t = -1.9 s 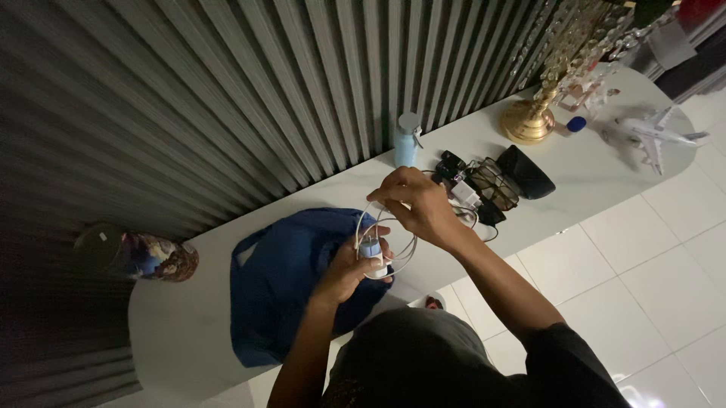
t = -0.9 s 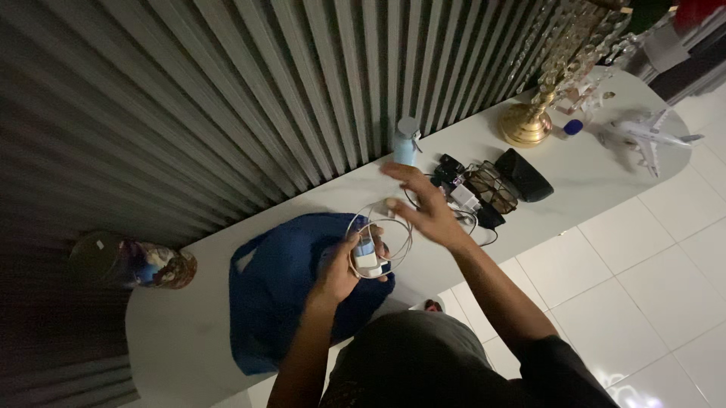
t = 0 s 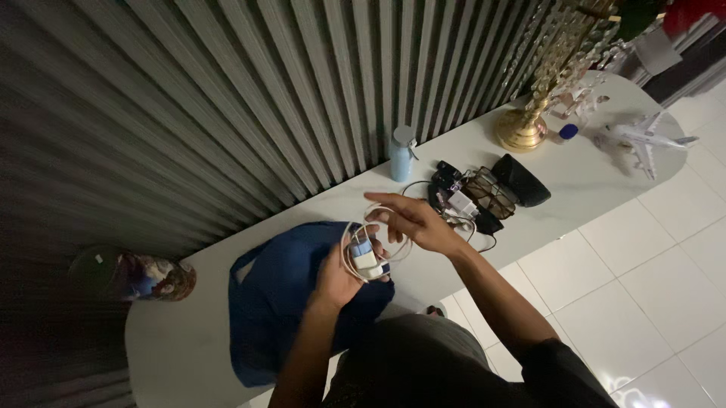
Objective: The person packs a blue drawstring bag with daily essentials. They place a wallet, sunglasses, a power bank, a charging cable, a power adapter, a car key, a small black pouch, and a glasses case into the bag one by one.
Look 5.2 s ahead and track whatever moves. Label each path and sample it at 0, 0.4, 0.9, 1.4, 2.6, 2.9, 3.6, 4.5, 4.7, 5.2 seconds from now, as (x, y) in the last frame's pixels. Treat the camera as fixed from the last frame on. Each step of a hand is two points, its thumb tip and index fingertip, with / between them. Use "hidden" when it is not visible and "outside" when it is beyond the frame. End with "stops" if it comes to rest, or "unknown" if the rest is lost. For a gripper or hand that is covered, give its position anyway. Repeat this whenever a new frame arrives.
blue drawstring bag: (289, 297) (289, 297) (289, 297) (289, 297) (288, 283) (288, 283) (292, 273) (286, 285) stops
blue and white charger with white cable: (364, 254) (355, 249) (369, 238) (390, 243) hidden hidden hidden hidden hidden hidden
white power adapter with long black cable: hidden (388, 215) (388, 215) (388, 215) (388, 215) (388, 215) (388, 215) (393, 215) (397, 214) (361, 228)
left hand: (341, 230)/(375, 230) (330, 228)/(360, 221) (353, 233)/(362, 216) (349, 260)/(338, 248) (332, 293)/(326, 288) (327, 289)/(321, 285) (315, 276)/(305, 269) (361, 263)/(356, 252) (365, 256)/(367, 245) (345, 236)/(355, 226)
right hand: (384, 218)/(372, 195) (383, 231)/(375, 208) (363, 258)/(366, 224) (385, 257)/(388, 235) (322, 275)/(325, 255) (312, 264)/(315, 240) (340, 288)/(337, 253) (394, 230)/(386, 203) (388, 228)/(387, 201) (392, 254)/(390, 218)

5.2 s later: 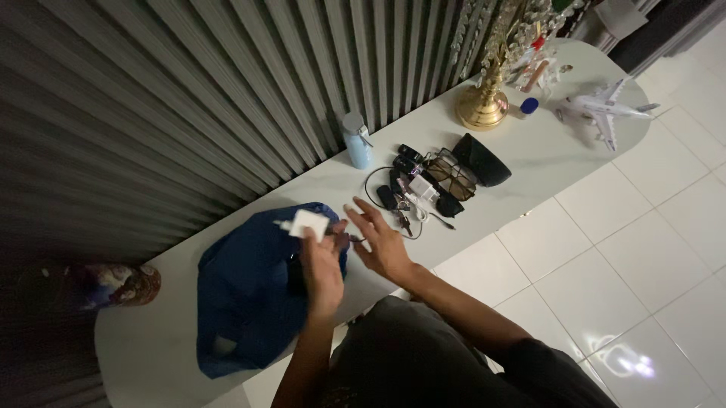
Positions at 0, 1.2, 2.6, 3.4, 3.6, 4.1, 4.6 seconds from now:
white power adapter with long black cable: (309, 226) (318, 235) (324, 251) (308, 242) (316, 239) (350, 246) (371, 245)
left hand: (306, 232)/(319, 220) (310, 230)/(327, 216) (337, 245)/(344, 230) (307, 232)/(319, 212) (315, 231)/(325, 210) (351, 240)/(360, 228) (371, 243)/(373, 226)
right hand: (356, 245)/(350, 210) (370, 210)/(357, 190) (340, 226)/(332, 220) (336, 259)/(340, 221) (344, 256)/(343, 228) (389, 244)/(391, 236) (398, 241)/(384, 221)

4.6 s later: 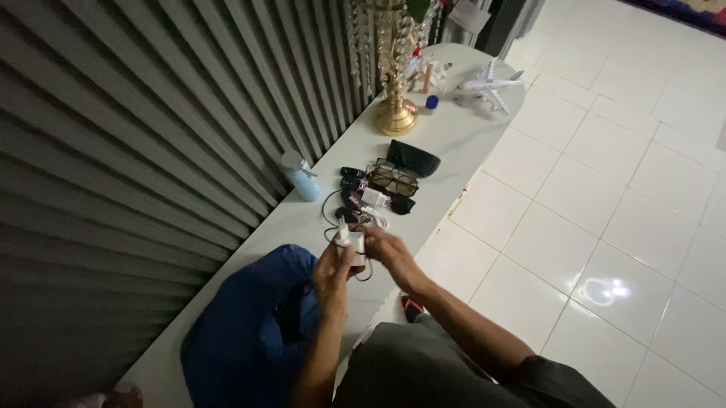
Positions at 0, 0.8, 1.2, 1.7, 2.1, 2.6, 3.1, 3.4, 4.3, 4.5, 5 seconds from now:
blue drawstring bag: (247, 329) (247, 329) (245, 319) (234, 328) (235, 325) (233, 324) (233, 312) (239, 309) (273, 292) (279, 289) (294, 291)
white power adapter with long black cable: (352, 247) (323, 276) (324, 276) (296, 317) hidden hidden hidden hidden hidden hidden hidden
left hand: (351, 250)/(347, 236) (299, 291)/(303, 290) (288, 332)/(266, 324) (292, 317)/(280, 318) (283, 318)/(277, 318) (268, 317)/(263, 316) (268, 304)/(262, 301) (284, 309)/(277, 301) (300, 309)/(296, 289) (310, 308)/(298, 290) (353, 282)/(343, 273)
right hand: (373, 238)/(354, 228) (326, 276)/(316, 260) (328, 270)/(311, 261) (282, 316)/(277, 314) (269, 335)/(271, 315) (270, 322)/(274, 296) (290, 313)/(285, 289) (303, 320)/(293, 305) (322, 309)/(309, 293) (333, 309)/(324, 300) (352, 284)/(331, 259)

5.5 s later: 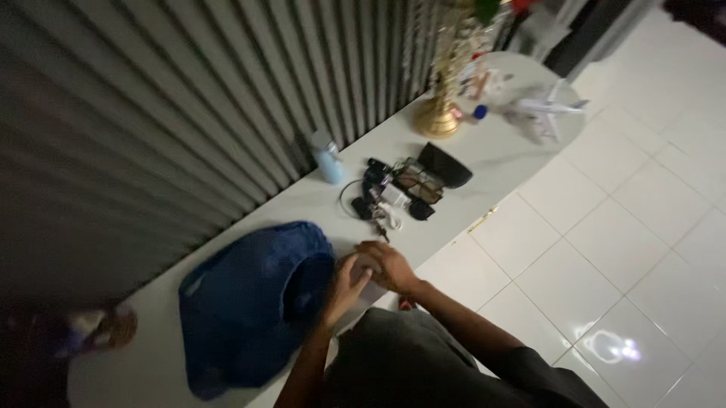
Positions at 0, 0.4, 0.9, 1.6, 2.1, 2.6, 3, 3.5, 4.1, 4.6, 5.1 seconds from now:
white power adapter with short black cable: (395, 197) (395, 197) (394, 200) (369, 224) (345, 252) (265, 271) (268, 261) (313, 275) (318, 266) (340, 261) (351, 260)
left hand: (369, 271)/(356, 254) (365, 269)/(356, 251) (350, 261)/(351, 252) (374, 229)/(368, 216) (343, 246)/(353, 241) (250, 256)/(281, 246) (251, 255)/(269, 242) (324, 278)/(313, 258) (313, 276)/(307, 255) (336, 275)/(325, 246) (346, 275)/(338, 249)
right hand: (369, 270)/(359, 247) (383, 245)/(379, 236) (394, 208)/(397, 183) (367, 236)/(381, 211) (377, 238)/(373, 208) (359, 245)/(353, 244) (352, 254)/(345, 246) (329, 281)/(327, 257) (325, 297)/(321, 270) (344, 280)/(339, 262) (358, 270)/(349, 262)

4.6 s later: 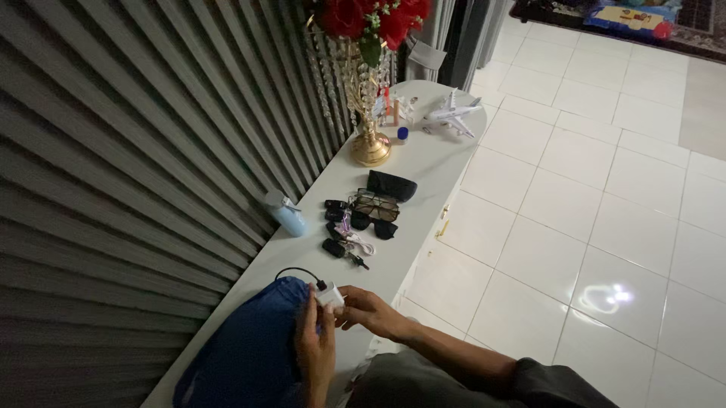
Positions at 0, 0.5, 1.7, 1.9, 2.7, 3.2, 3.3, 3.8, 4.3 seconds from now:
blue drawstring bag: (244, 347) (244, 347) (247, 382) (241, 395) (236, 384) (253, 368) (257, 364) (267, 343) (260, 342)
white power adapter with short black cable: (329, 298) (339, 292) (324, 289) (328, 299) (303, 322) (286, 337) stops
left hand: (329, 308)/(310, 287) (337, 305)/(322, 285) (299, 350)/(277, 350) (266, 371)/(252, 372) (246, 359)/(233, 351) (205, 358)/(195, 351) (208, 353)/(196, 347) (233, 346)/(219, 353) (257, 338)/(253, 339)
right hand: (337, 309)/(328, 296) (346, 294)/(337, 292) (323, 294)/(312, 288) (326, 298)/(316, 296) (249, 369)/(247, 366) (277, 319)/(269, 311) (285, 317)/(277, 310) (278, 332)/(272, 321) (320, 318)/(303, 300)

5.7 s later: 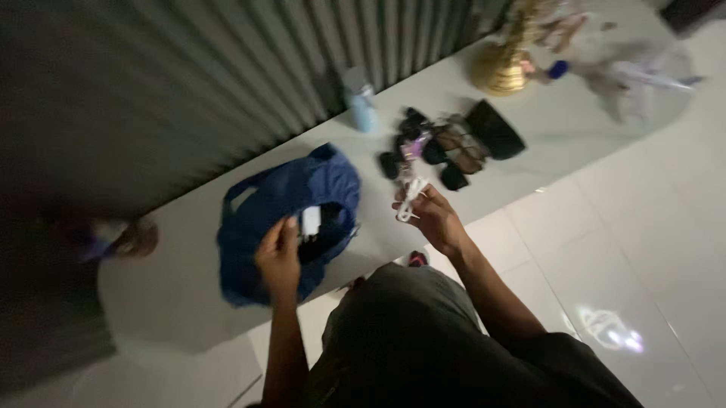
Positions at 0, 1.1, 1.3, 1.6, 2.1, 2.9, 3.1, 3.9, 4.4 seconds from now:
car key with black fob: (390, 168) (390, 168) (390, 168) (390, 168) (390, 168) (390, 168) (390, 168) (390, 168) (377, 179)
left hand: (292, 224)/(288, 219) (242, 223)/(251, 217) (240, 225)/(249, 217) (239, 227)/(249, 219) (229, 212)/(235, 205) (329, 258)/(317, 240) (335, 254)/(322, 237) (386, 203)/(385, 187) (374, 193)/(368, 189)
right hand: (414, 203)/(409, 190) (301, 240)/(296, 236) (288, 226)/(291, 226) (286, 219)/(287, 212) (297, 250)/(291, 232) (416, 232)/(415, 217) (416, 220)/(423, 210) (411, 196)/(414, 193) (416, 203)/(418, 198)

